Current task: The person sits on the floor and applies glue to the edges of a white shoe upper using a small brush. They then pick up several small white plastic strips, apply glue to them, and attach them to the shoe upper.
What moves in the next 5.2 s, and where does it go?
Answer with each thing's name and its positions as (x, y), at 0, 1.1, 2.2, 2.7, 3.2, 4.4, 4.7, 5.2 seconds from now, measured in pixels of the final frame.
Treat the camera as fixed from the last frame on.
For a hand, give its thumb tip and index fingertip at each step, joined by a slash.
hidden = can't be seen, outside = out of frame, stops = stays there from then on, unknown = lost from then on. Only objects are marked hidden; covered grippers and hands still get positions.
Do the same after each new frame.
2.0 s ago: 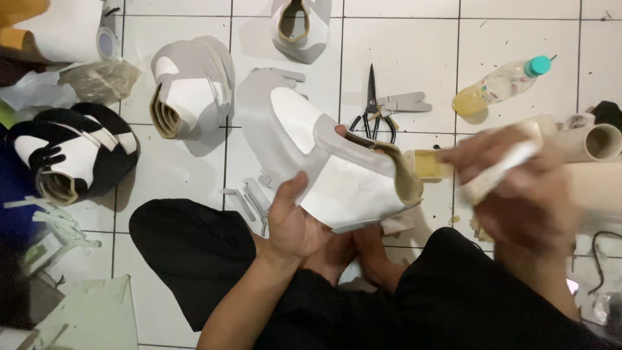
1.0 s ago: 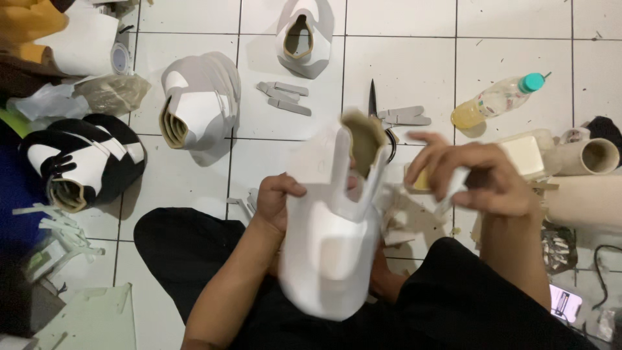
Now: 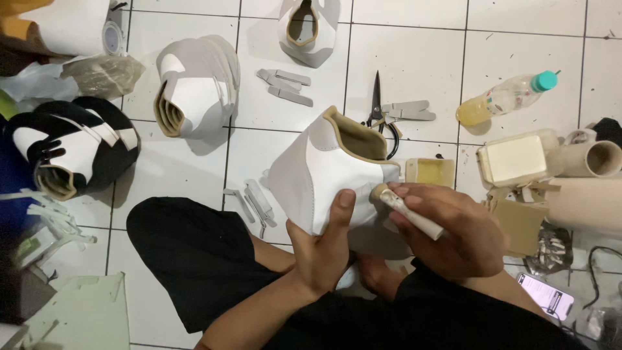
white and grey shoe upper: (335, 180) (337, 185) (352, 196) (351, 183) (326, 181) (311, 175) (315, 173) (338, 167)
white-handled glue brush: (408, 212) (393, 208) (487, 219) (471, 184) (503, 148) (446, 196) (440, 203) (512, 190)
left hand: (350, 198)/(351, 185) (349, 200)/(342, 191) (339, 183)/(331, 169) (342, 181)/(344, 152) (307, 169)/(304, 147) (294, 172)/(290, 152) (301, 174)/(294, 150) (342, 199)/(331, 165)
right hand: (396, 230)/(411, 207) (382, 217)/(389, 202) (466, 232)/(474, 206) (469, 196)/(487, 183) (493, 156)/(495, 148) (444, 199)/(451, 198) (438, 202)/(445, 206) (498, 198)/(516, 186)

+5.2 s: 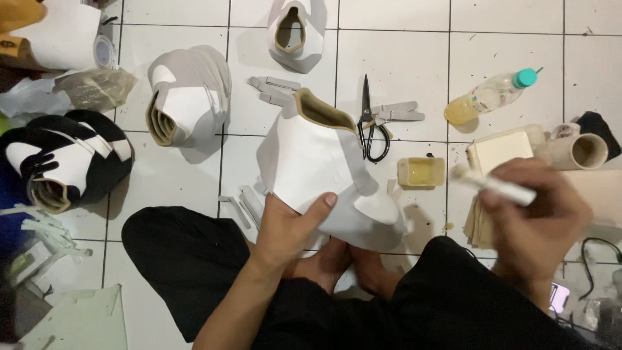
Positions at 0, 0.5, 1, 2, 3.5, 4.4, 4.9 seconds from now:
white and grey shoe upper: (326, 170) (324, 173) (327, 172) (331, 180) hidden (366, 33) (366, 33)
white-handled glue brush: (494, 185) (386, 203) (378, 203) (500, 181) hidden (376, 175) (386, 170)
left hand: (331, 201)/(320, 168) (348, 215)/(343, 187) (353, 215)/(351, 186) (322, 197)/(316, 162) (286, 228)/(285, 217) (286, 128)/(281, 108) (291, 110)/(285, 111)
right hand: (481, 193)/(498, 181) (386, 217)/(390, 204) (382, 218)/(382, 202) (477, 185)/(495, 171) (364, 37)/(381, 20) (375, 185)/(377, 174) (387, 178)/(386, 170)

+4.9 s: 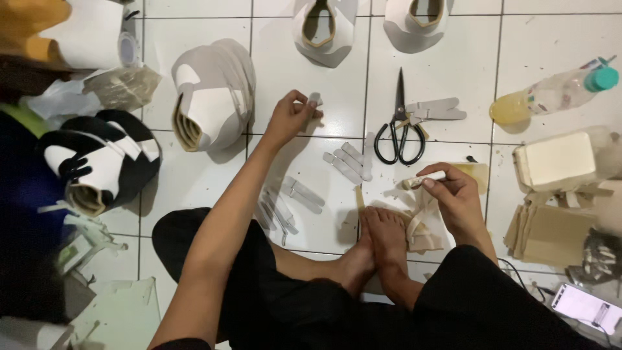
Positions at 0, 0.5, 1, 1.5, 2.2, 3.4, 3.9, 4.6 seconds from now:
white-handled glue brush: (424, 179) (427, 170) (420, 145) (419, 139) (428, 143) (429, 174) (441, 187) (437, 185)
small grey-white strip: (313, 111) (372, 177) (394, 185) (393, 181) (389, 173) (379, 190) (387, 197) (396, 203)
left hand: (319, 109)/(313, 108) (376, 170)/(384, 163) (376, 192)/(387, 201) (392, 210)/(399, 193) (377, 193)/(376, 189) (384, 199)/(399, 198) (393, 201)/(396, 187) (397, 213)/(407, 198)
right hand: (425, 187)/(423, 179) (438, 178)/(423, 168) (422, 151)/(414, 143) (416, 147)/(413, 133) (424, 147)/(424, 133) (432, 185)/(419, 178) (430, 197)/(468, 152) (428, 191)/(431, 179)

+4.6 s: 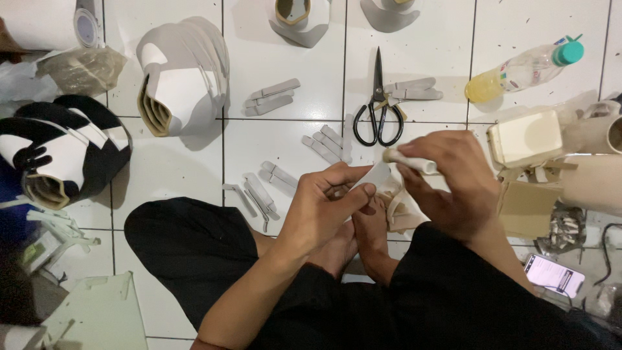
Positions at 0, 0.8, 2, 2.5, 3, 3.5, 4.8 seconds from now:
white-handled glue brush: (410, 161) (406, 167) (460, 153) (465, 161) (469, 165) (450, 161) (458, 172)
small grey-white strip: (369, 181) (358, 182) (309, 106) (319, 79) (315, 82) stops
small grey-white strip: hidden hidden hidden hidden hidden (269, 96) (345, 151)
left hand: (373, 192)/(382, 177) (367, 185)/(373, 172) (315, 114)/(314, 113) (321, 91)/(314, 96) (283, 100)/(287, 87) (279, 124)/(274, 114) (351, 171)/(349, 151)
right hand: (402, 168)/(405, 156) (400, 180)/(403, 163) (455, 158)/(463, 153) (460, 167)/(469, 160) (463, 169)/(472, 163) (446, 167)/(454, 163) (448, 179)/(453, 171)

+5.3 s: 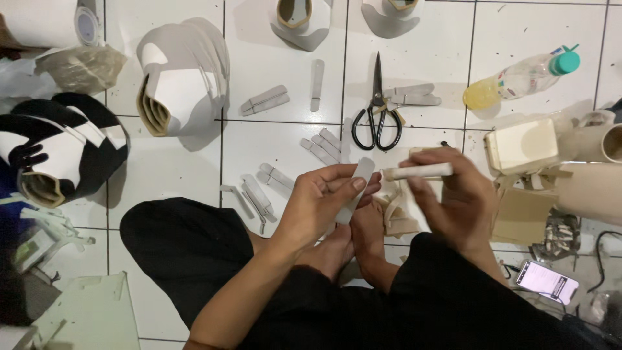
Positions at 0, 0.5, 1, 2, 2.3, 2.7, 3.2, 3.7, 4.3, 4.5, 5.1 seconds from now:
white-handled glue brush: (418, 171) (386, 178) (397, 163) (387, 229) (376, 212) (410, 176) (377, 178) (384, 175) (384, 197) (411, 184) (475, 150)
small grey-white strip: (355, 190) (357, 192) (358, 200) (337, 158) (336, 142) (330, 140) (331, 149) (332, 153) (328, 151) (328, 151) (304, 143)
left hand: (370, 183)/(375, 174) (374, 193)/(376, 178) (377, 197)/(380, 181) (326, 141)/(322, 127) (356, 157)/(343, 130) (359, 162)/(351, 159) (359, 158)/(356, 169) (357, 162)/(355, 168) (351, 161)/(348, 168) (347, 165)/(356, 161) (328, 154)/(325, 157)
right hand: (408, 181)/(419, 167) (382, 185)/(379, 175) (393, 169)/(390, 162) (384, 242)/(377, 234) (373, 225)/(370, 214) (400, 183)/(405, 171) (374, 184)/(370, 174) (381, 180)/(377, 171) (374, 201)/(371, 192) (402, 193)/(402, 180) (467, 158)/(484, 150)

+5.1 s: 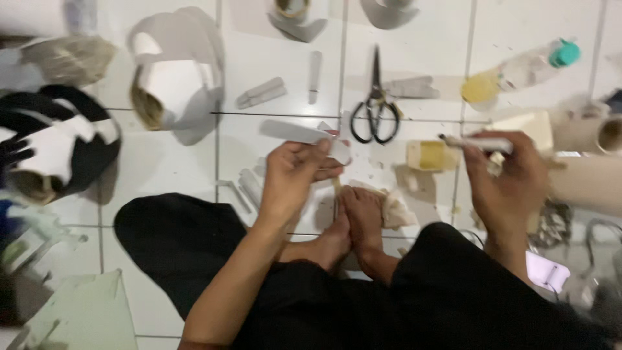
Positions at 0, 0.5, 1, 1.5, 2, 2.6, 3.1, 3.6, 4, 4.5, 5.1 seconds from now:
white-handled glue brush: (476, 143) (439, 158) (452, 180) (494, 161) (404, 167) (406, 175) (432, 174) (464, 165) (459, 161) (462, 162) (447, 157)
small grey-white strip: (305, 137) (300, 149) (308, 146) (311, 131) (338, 142) (336, 140) (344, 138) (296, 112) (333, 89) (332, 80) (331, 80)
left hand: (329, 148)/(326, 151) (327, 163)/(321, 160) (331, 159)/(328, 157) (347, 150)/(348, 148) (367, 162)/(374, 160) (363, 158)/(368, 168) (370, 163)/(334, 187) (305, 126)/(304, 141) (332, 107)/(322, 115) (326, 98)/(320, 84) (266, 109)/(264, 105)
right hand: (469, 151)/(485, 142) (435, 166)/(438, 158) (443, 181)/(451, 168) (488, 167)/(522, 145) (399, 176)/(402, 162) (399, 182)/(398, 176) (421, 181)/(428, 170) (455, 174)/(459, 162) (453, 168)/(455, 161) (458, 168)/(461, 162) (442, 164)/(447, 156)

